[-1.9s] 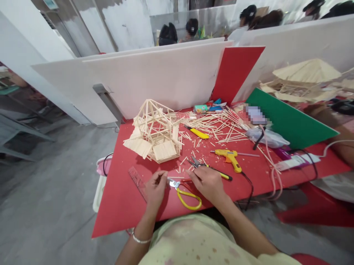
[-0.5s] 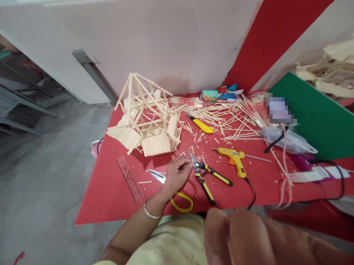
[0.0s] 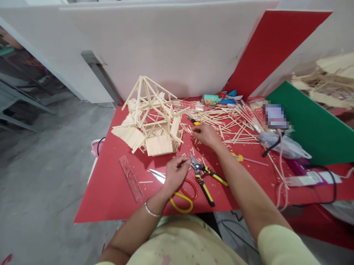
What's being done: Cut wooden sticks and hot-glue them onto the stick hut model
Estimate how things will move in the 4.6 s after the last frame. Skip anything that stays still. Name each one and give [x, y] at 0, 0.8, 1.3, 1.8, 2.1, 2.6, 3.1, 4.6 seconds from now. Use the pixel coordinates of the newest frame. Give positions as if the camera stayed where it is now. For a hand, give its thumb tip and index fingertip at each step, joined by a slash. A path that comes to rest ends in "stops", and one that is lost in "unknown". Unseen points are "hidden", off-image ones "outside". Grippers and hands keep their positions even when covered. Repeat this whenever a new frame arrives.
scissors with yellow and red handles: [178, 191] [178, 191] [178, 191] [178, 191] [178, 191] [178, 191] [178, 192] [190, 205]
short wooden stick: hidden hidden [176, 176] [145, 172] [144, 169] [167, 171] [156, 175] [171, 182]
left hand: [190, 161]/[192, 163] [188, 160]/[189, 163] [176, 174]/[178, 176] [143, 164]/[148, 168] [140, 163]/[141, 167] [164, 172]/[165, 169] [153, 174]/[156, 175] [172, 183]/[173, 184]
right hand: [195, 131]/[193, 130] [189, 133]/[191, 135] [179, 183]/[174, 181] [151, 183]/[145, 180] [156, 181]/[148, 176] [187, 189]/[186, 179] [183, 197]/[181, 178] [184, 207]/[183, 191]

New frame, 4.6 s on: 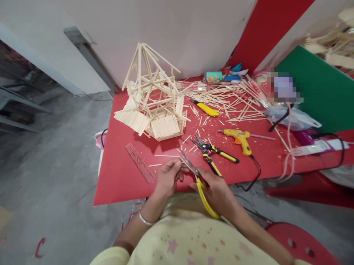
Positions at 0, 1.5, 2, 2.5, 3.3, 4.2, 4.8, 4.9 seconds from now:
scissors with yellow and red handles: [200, 182] [180, 189] [179, 190] [178, 186] [180, 183] [178, 166] [179, 169] [179, 169]
short wooden stick: [180, 161] [149, 181] hidden hidden hidden [142, 162] [155, 153] [156, 150]
left hand: [182, 162]/[182, 164] [150, 181]/[155, 182] [151, 180]/[156, 187] [152, 177]/[156, 183] [154, 175]/[158, 184] [141, 163]/[142, 162] [154, 157]/[158, 156] [158, 156]/[162, 159]
right hand: [196, 183]/[193, 169] [178, 191]/[168, 181] [178, 190]/[169, 181] [176, 187]/[168, 176] [179, 183]/[171, 174] [182, 169]/[181, 159] [160, 151]/[157, 151] [159, 146]/[156, 145]

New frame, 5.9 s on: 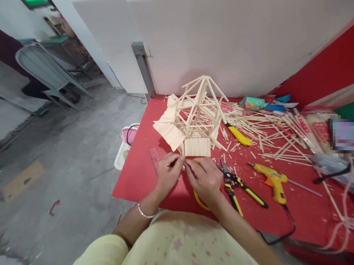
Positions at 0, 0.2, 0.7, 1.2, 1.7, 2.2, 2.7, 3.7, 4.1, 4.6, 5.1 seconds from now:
black and yellow pruning shears: [235, 184] [235, 184] [235, 184] [235, 184] [235, 184] [235, 184] [232, 182] [233, 189] [232, 190] [232, 197] [234, 198]
short wooden stick: [183, 155] [184, 153] [185, 152] [185, 151] [186, 153] [208, 173] [218, 176] [227, 173] [229, 177] [232, 183] [232, 186]
left hand: [184, 157]/[185, 164] [184, 155]/[184, 162] [185, 153]/[184, 162] [185, 154]/[186, 160] [185, 158]/[186, 164] [208, 180]/[208, 181] [220, 179]/[217, 177] [230, 177]/[225, 175] [232, 179]/[231, 181] [234, 185]/[234, 188] [235, 188]/[234, 191]
right hand: [189, 166]/[186, 161] [190, 164]/[188, 161] [191, 161]/[190, 160] [192, 160]/[191, 158] [192, 165]/[190, 162] [213, 171]/[207, 172] [237, 203]/[249, 183] [240, 210]/[239, 183] [239, 209]/[240, 184] [235, 218]/[233, 194] [235, 218]/[234, 197]

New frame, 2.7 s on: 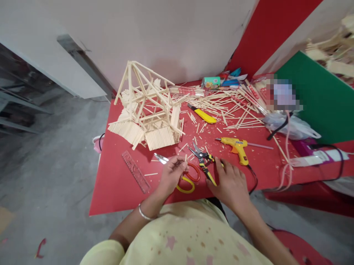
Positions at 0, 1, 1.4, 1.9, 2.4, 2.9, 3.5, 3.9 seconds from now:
black and yellow pruning shears: [205, 160] [205, 167] [204, 168] [204, 174] [206, 174] [207, 175] [207, 172] [214, 171]
short wooden stick: [185, 160] [191, 155] [193, 158] [196, 162] [196, 165] [196, 164] [195, 162] [207, 160]
left hand: [186, 162]/[185, 161] [193, 157]/[191, 157] [195, 159]/[196, 161] [197, 164]/[198, 166] [199, 166]/[199, 169] [198, 165]/[198, 166] [199, 163]/[197, 165] [212, 162]/[208, 164]
right hand: [210, 177]/[216, 157] [210, 183]/[205, 160] [210, 183]/[205, 161] [207, 192]/[201, 172] [207, 192]/[202, 174] [206, 192]/[204, 177] [207, 186]/[201, 167] [211, 185]/[207, 168]

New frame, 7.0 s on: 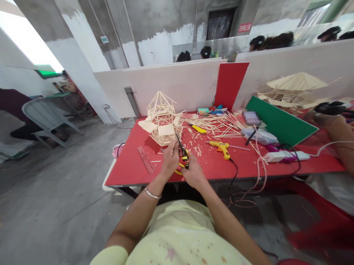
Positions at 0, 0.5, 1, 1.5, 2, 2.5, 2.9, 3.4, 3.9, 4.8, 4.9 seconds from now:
black and yellow pruning shears: [184, 155] [185, 155] [199, 154] [205, 166] stops
short wooden stick: hidden hidden hidden [171, 144] [161, 134] [157, 131] [158, 130] [158, 130] [159, 131] [158, 130] [157, 129]
left hand: [179, 143]/[180, 150] [180, 142]/[181, 149] [175, 141]/[177, 145] [169, 139]/[174, 144] [155, 135]/[156, 139] [158, 130]/[157, 136] [158, 129]/[157, 135] [159, 128]/[158, 133] [159, 128]/[158, 132] [158, 128]/[157, 133] [156, 130]/[156, 136]
right hand: [184, 167]/[183, 157] [184, 165]/[183, 159] [194, 163]/[197, 161] [176, 150]/[175, 150] [162, 139]/[162, 138] [161, 138]/[159, 134] [161, 136]/[159, 133] [161, 137]/[160, 134] [161, 136]/[161, 131] [161, 136]/[159, 132] [159, 137]/[157, 133]

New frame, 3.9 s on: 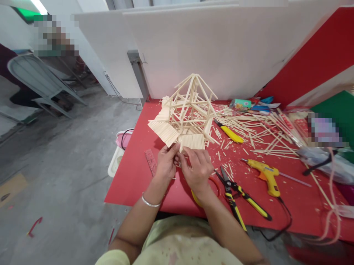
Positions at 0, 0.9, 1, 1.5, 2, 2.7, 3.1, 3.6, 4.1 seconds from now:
yellow hot glue gun: [267, 173] [267, 173] [267, 173] [281, 168] [297, 161] [213, 133] [211, 133] [211, 134] [207, 135]
short wooden stick: [181, 147] [179, 146] [179, 149] [180, 156] [176, 150] [176, 145] stops
left hand: [182, 144]/[178, 146] [181, 146]/[176, 150] [178, 153]/[176, 158] [183, 161]/[182, 163] [177, 158]/[176, 157] [177, 152]/[177, 153] stops
right hand: [182, 155]/[183, 148] [183, 156]/[180, 151] [183, 163]/[179, 159] unknown

